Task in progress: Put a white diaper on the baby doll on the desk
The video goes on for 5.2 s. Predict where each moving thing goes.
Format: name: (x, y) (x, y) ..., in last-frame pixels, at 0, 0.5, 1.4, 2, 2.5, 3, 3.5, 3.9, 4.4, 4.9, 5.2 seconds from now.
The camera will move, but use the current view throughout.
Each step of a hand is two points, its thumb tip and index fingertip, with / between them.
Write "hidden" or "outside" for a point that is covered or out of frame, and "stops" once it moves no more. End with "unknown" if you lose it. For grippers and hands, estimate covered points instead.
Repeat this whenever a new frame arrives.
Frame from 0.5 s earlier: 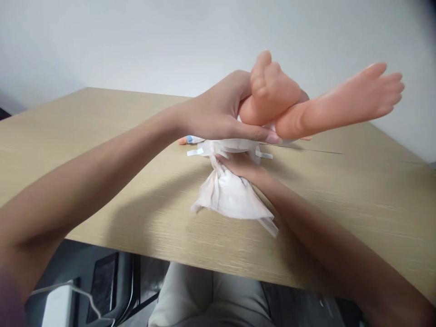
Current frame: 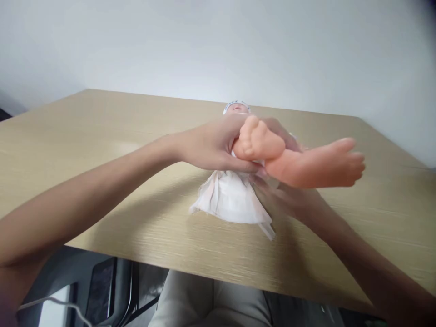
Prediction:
baby doll in white outfit: (245, 141) (242, 149) (239, 151) (234, 148) stops
white diaper: (234, 190) (237, 197) (237, 197) (234, 198) (240, 176) (237, 150) (234, 155) (234, 155) (234, 162) (232, 165) (231, 166)
left hand: (275, 172)/(278, 154) (218, 213)/(238, 197) (195, 203)/(219, 208) (211, 217)/(222, 200) (225, 170)/(225, 169) (230, 123)/(225, 133) (225, 125)/(221, 140) (226, 127)/(224, 141) (242, 123)/(243, 123) (262, 152)/(259, 145) (264, 160)/(259, 143)

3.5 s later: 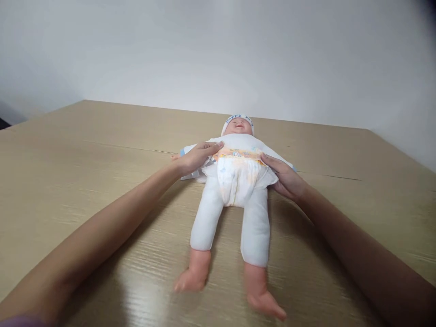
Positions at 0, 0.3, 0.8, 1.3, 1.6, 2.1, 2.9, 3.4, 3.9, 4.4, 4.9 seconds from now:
white diaper: (237, 175) (237, 175) (237, 181) (235, 186) (234, 187) (234, 189) (235, 177) (230, 189) (231, 189) (233, 185) (237, 183)
left hand: (227, 144)/(222, 159) (228, 145)/(226, 159) (247, 142)/(247, 141) (270, 174)/(266, 164) (273, 183)/(265, 163) (266, 181)/(265, 164) (211, 170)/(215, 156) (196, 175)/(186, 177) (213, 154)/(208, 161) (216, 142)/(215, 161) (221, 149)/(214, 157)
right hand: (259, 153)/(248, 156) (260, 153)/(252, 159) (281, 185)/(284, 187) (272, 186)/(279, 188) (275, 184)/(283, 195) (265, 162)/(277, 174) (262, 190)/(256, 162) (217, 179)/(206, 173) (208, 169)/(210, 162) (222, 152)/(234, 161) (224, 152)/(236, 158)

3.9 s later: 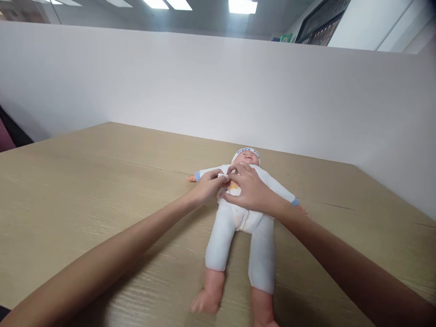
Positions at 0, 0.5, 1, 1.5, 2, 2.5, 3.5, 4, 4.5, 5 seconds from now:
white diaper: (244, 213) (245, 210) (249, 207) (252, 205) (249, 206) (250, 206) (246, 209) stops
left hand: (229, 181)/(224, 187) (233, 172)/(230, 187) (235, 177)/(228, 182) (241, 223)/(238, 225) (245, 224)/(230, 229) (244, 224)/(234, 228) (247, 224)/(240, 224) (243, 215)/(239, 217) (242, 221)/(230, 209) (216, 188)/(211, 173)
right hand: (223, 193)/(225, 187) (236, 179)/(246, 188) (238, 180)/(247, 186) (261, 247)/(252, 249) (254, 236)/(259, 243) (251, 241)/(252, 236) (255, 230)/(259, 236) (261, 229)/(263, 232) (262, 233)/(262, 227) (281, 202)/(287, 189)

